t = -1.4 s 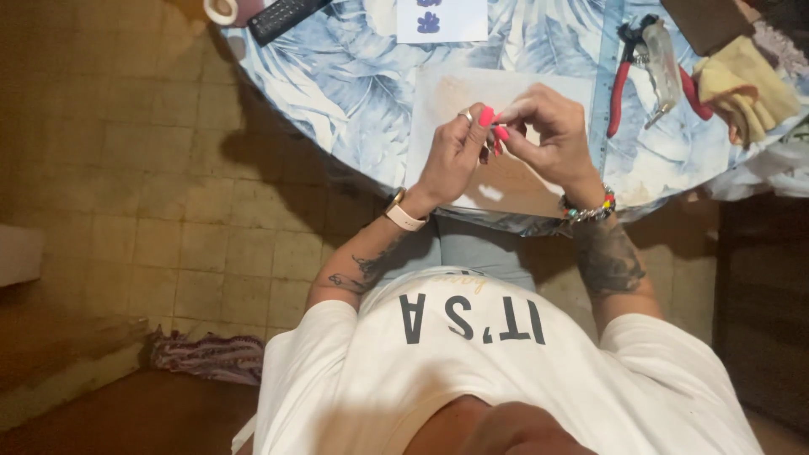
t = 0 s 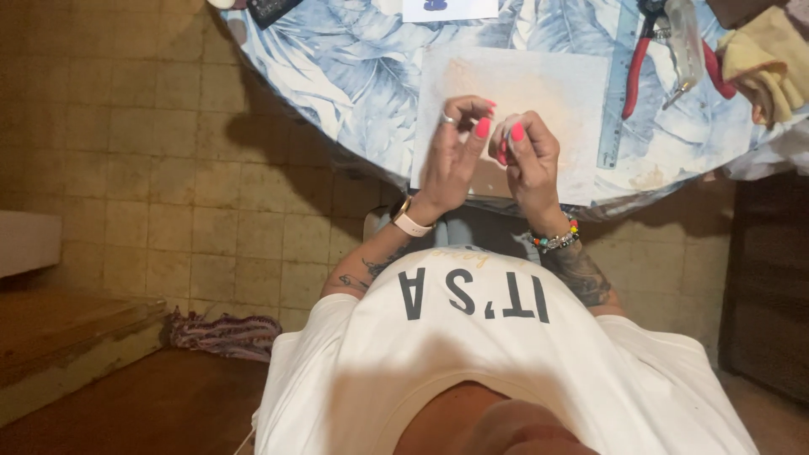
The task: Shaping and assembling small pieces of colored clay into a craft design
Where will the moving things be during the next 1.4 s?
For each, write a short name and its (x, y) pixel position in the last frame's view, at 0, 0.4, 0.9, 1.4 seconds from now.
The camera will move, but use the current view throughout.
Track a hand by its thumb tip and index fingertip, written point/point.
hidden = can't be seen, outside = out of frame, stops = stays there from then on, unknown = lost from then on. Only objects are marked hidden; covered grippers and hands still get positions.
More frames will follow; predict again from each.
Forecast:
left hand: (490, 126)/(489, 106) (507, 137)/(514, 115) (499, 138)/(506, 125) (500, 141)/(506, 133)

